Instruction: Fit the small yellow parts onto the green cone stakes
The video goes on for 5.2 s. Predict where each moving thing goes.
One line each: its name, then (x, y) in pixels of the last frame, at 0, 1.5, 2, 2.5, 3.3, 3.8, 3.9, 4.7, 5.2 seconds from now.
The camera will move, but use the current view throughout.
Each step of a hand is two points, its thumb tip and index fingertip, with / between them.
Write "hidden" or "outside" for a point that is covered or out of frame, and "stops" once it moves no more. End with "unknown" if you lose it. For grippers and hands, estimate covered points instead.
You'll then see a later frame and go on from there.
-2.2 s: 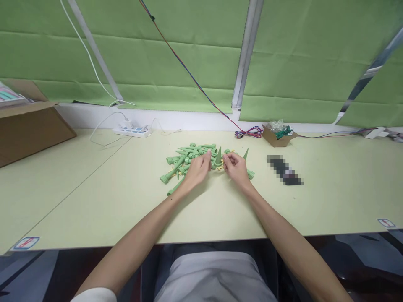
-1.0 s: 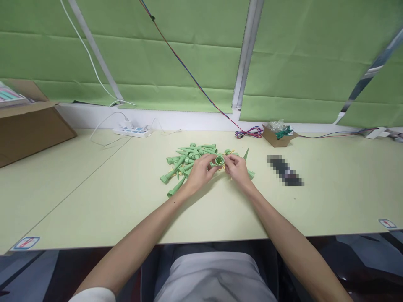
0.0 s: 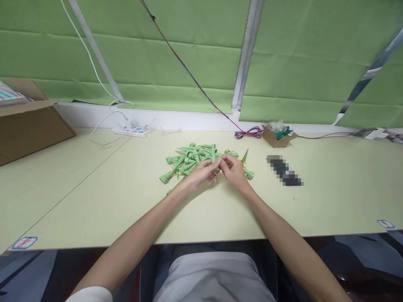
green cone stake: (213, 154) (216, 159) (218, 159) (218, 163) (219, 160) (218, 160) (218, 159) stops
left hand: (224, 159)/(222, 168) (218, 156)/(218, 167) (220, 157)/(218, 168) (222, 166)/(217, 166) (217, 153)/(215, 165) (223, 160)/(217, 168) (224, 163)/(215, 169) (219, 166)/(220, 165) (212, 151)/(213, 164)
right hand: (219, 159)/(219, 165) (220, 159)/(221, 161) (221, 158)/(222, 165) (221, 157)/(226, 166) (224, 154)/(225, 162) (222, 156)/(224, 165) (221, 156)/(224, 165) (221, 156)/(223, 165) (225, 153)/(226, 161)

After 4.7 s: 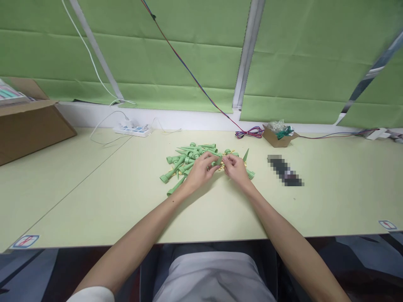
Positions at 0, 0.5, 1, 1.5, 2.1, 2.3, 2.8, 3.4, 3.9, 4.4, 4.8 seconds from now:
green cone stake: (219, 158) (220, 158) (217, 165) (217, 163) (216, 161) (216, 161) (218, 167) (216, 160) stops
left hand: (219, 165)/(220, 165) (213, 150)/(213, 164) (219, 156)/(216, 174) (222, 166)/(213, 168) (218, 166)/(215, 161) (219, 166)/(213, 166) (222, 159)/(216, 168) (219, 164)/(212, 171) (220, 166)/(219, 169) (219, 166)/(221, 163) (219, 166)/(219, 165)

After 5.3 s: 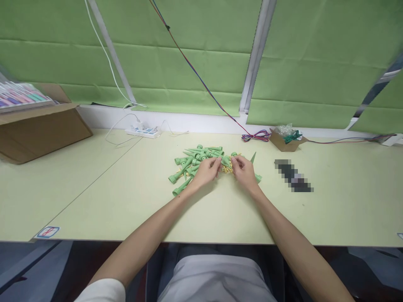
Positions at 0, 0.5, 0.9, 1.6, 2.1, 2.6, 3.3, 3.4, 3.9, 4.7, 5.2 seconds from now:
green cone stake: (226, 161) (226, 174) (225, 164) (226, 161) (225, 167) (224, 159) (226, 162) (226, 163) (226, 161) (227, 168) (228, 170)
left hand: (223, 157)/(222, 170) (230, 163)/(223, 174) (231, 171)/(220, 172) (230, 162)/(224, 163) (227, 157)/(223, 174) (231, 166)/(222, 174) (230, 170)/(225, 172) (229, 169)/(226, 170) (226, 167)/(227, 158) (228, 160)/(223, 176) (228, 161)/(220, 175)

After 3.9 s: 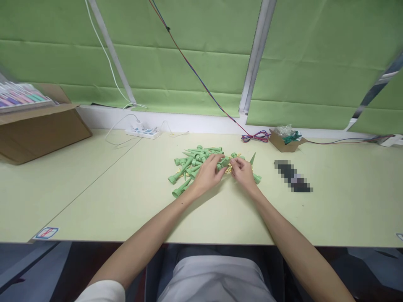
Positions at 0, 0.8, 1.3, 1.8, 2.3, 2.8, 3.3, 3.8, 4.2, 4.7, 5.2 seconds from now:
green cone stake: (225, 162) (227, 168) (227, 171) (226, 172) (224, 170) (225, 169) (226, 169) (226, 171) (226, 171) (224, 166) (224, 161)
left hand: (225, 168)/(226, 159) (227, 160)/(223, 177) (228, 162)/(220, 175) (228, 163)/(219, 176) (228, 168)/(221, 174) (228, 167)/(221, 173) (229, 168)/(223, 172) (228, 170)/(221, 173) (229, 169)/(220, 174) (227, 170)/(222, 172) (225, 166)/(220, 164)

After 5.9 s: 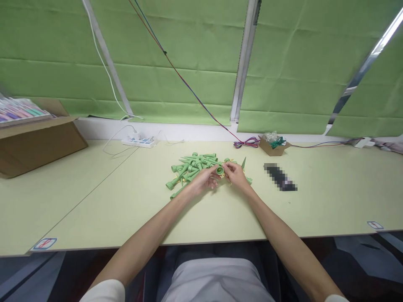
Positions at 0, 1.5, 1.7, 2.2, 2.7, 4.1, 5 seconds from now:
left hand: (220, 165)/(219, 174) (220, 168)/(218, 169) (220, 164)/(219, 179) (225, 171)/(218, 178) (221, 176)/(216, 176) (220, 174)/(218, 180) (225, 176)/(215, 182)

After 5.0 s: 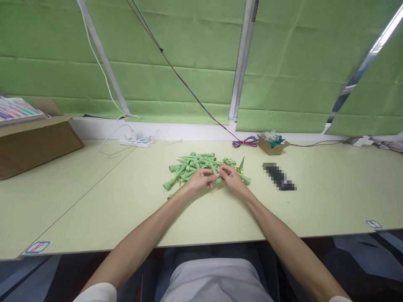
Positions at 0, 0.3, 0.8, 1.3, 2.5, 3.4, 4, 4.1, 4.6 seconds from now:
green cone stake: (216, 173) (216, 173) (216, 165) (215, 169) (213, 184) stops
left hand: (222, 177)/(213, 182) (222, 176)/(213, 181) (218, 166)/(217, 171) (219, 167)/(218, 173) (219, 175)/(211, 182) (215, 172)/(209, 178) (206, 169)/(205, 173) (205, 168)/(205, 170) (205, 169)/(206, 167)
right hand: (217, 169)/(220, 176) (217, 168)/(220, 175) (212, 172)/(216, 175) (211, 174)/(218, 177) (225, 159)/(224, 171) (221, 165)/(225, 174) (221, 168)/(220, 169) (222, 168)/(220, 167) (226, 174)/(220, 173)

